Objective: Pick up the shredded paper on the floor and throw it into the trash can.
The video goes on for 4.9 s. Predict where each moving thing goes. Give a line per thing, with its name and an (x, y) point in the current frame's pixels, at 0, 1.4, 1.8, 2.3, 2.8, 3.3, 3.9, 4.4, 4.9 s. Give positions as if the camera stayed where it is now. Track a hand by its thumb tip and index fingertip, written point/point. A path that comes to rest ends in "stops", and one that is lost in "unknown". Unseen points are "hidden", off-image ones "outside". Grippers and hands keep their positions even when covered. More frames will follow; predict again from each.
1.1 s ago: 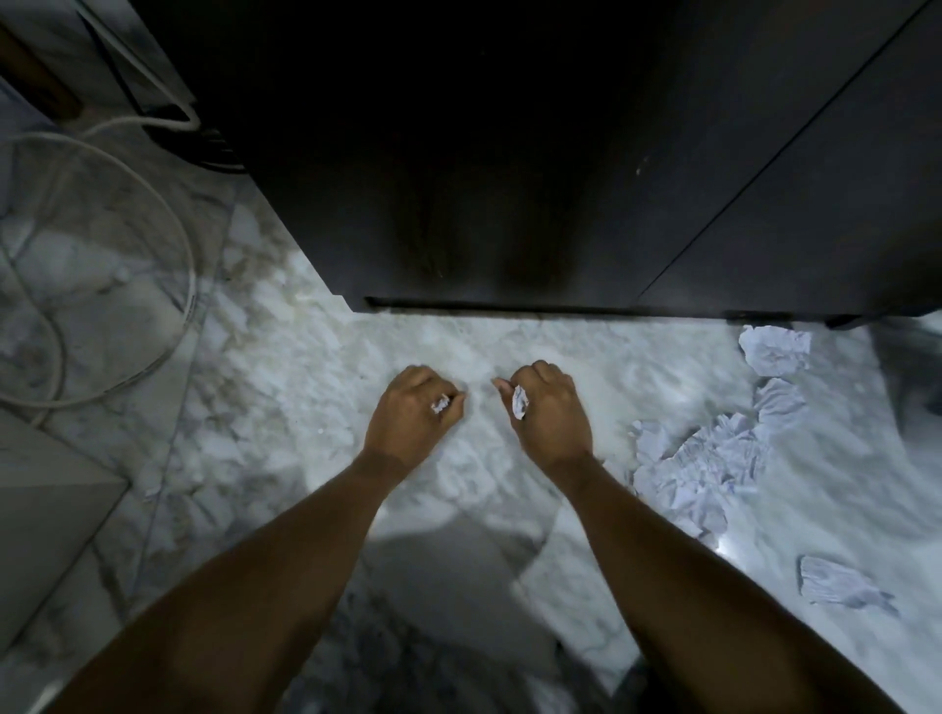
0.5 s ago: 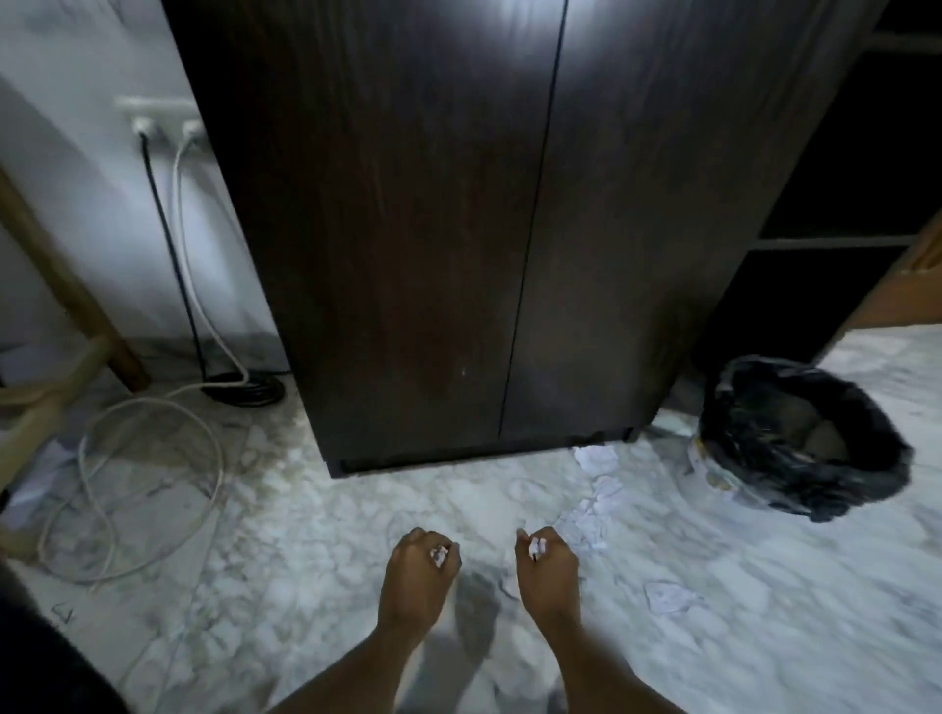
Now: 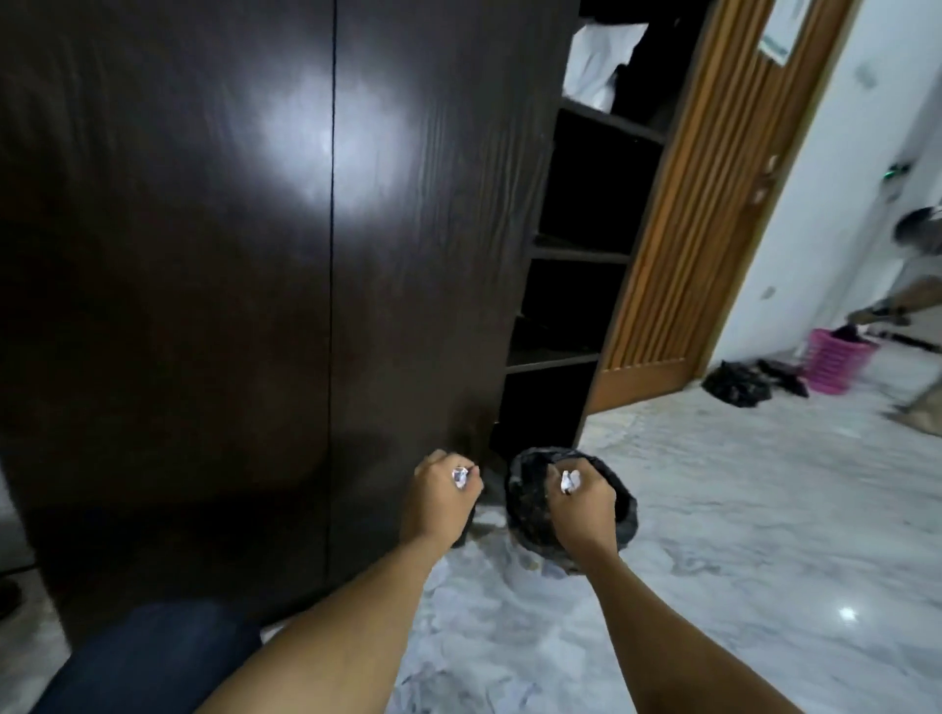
left hand: (473, 475)/(473, 477) (580, 443)/(575, 452) (517, 497)/(510, 503) outside/(418, 667) (393, 703)/(374, 668) (405, 693)/(389, 653) outside/(359, 643) (415, 657)/(394, 638) (395, 656)/(390, 640)
right hand: (554, 466)/(554, 478) (612, 444)/(600, 463) (582, 524)/(584, 539) (502, 687)/(511, 671) (446, 672)/(452, 649) (424, 593)/(428, 574) outside/(424, 643) (422, 674)/(425, 641) (446, 660)/(446, 651)

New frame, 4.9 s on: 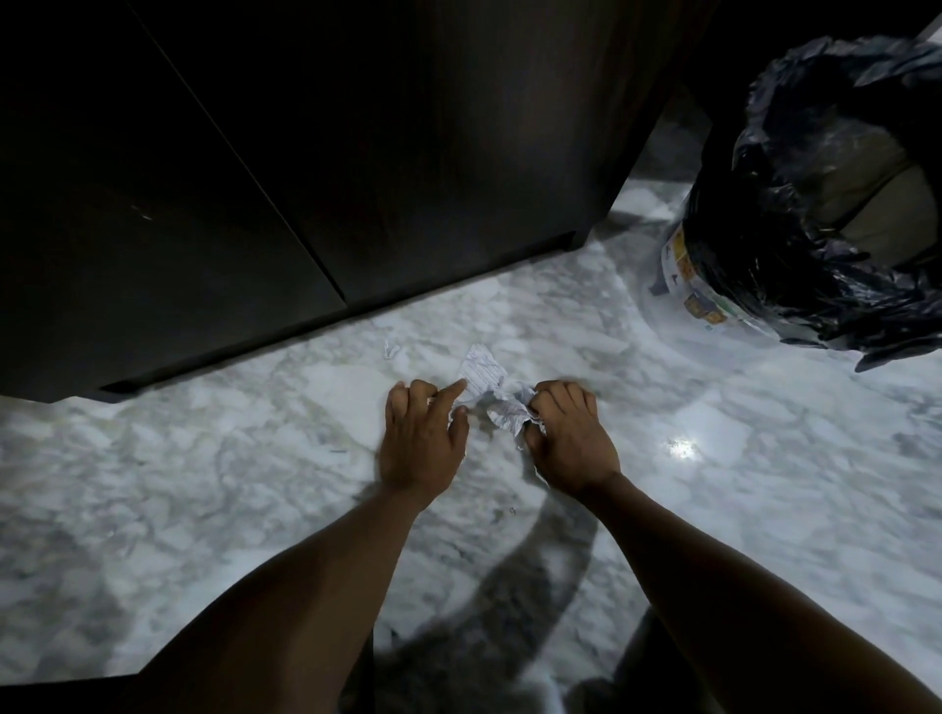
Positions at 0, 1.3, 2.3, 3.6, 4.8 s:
bunch of torn white paper scraps: (493, 397) (527, 423) (537, 441) outside outside
left hand: (459, 410)/(454, 385) (436, 402)/(434, 395) (464, 422)/(435, 441) outside outside
right hand: (531, 424)/(532, 409) (548, 456)/(526, 409) (528, 426)/(534, 430) outside outside

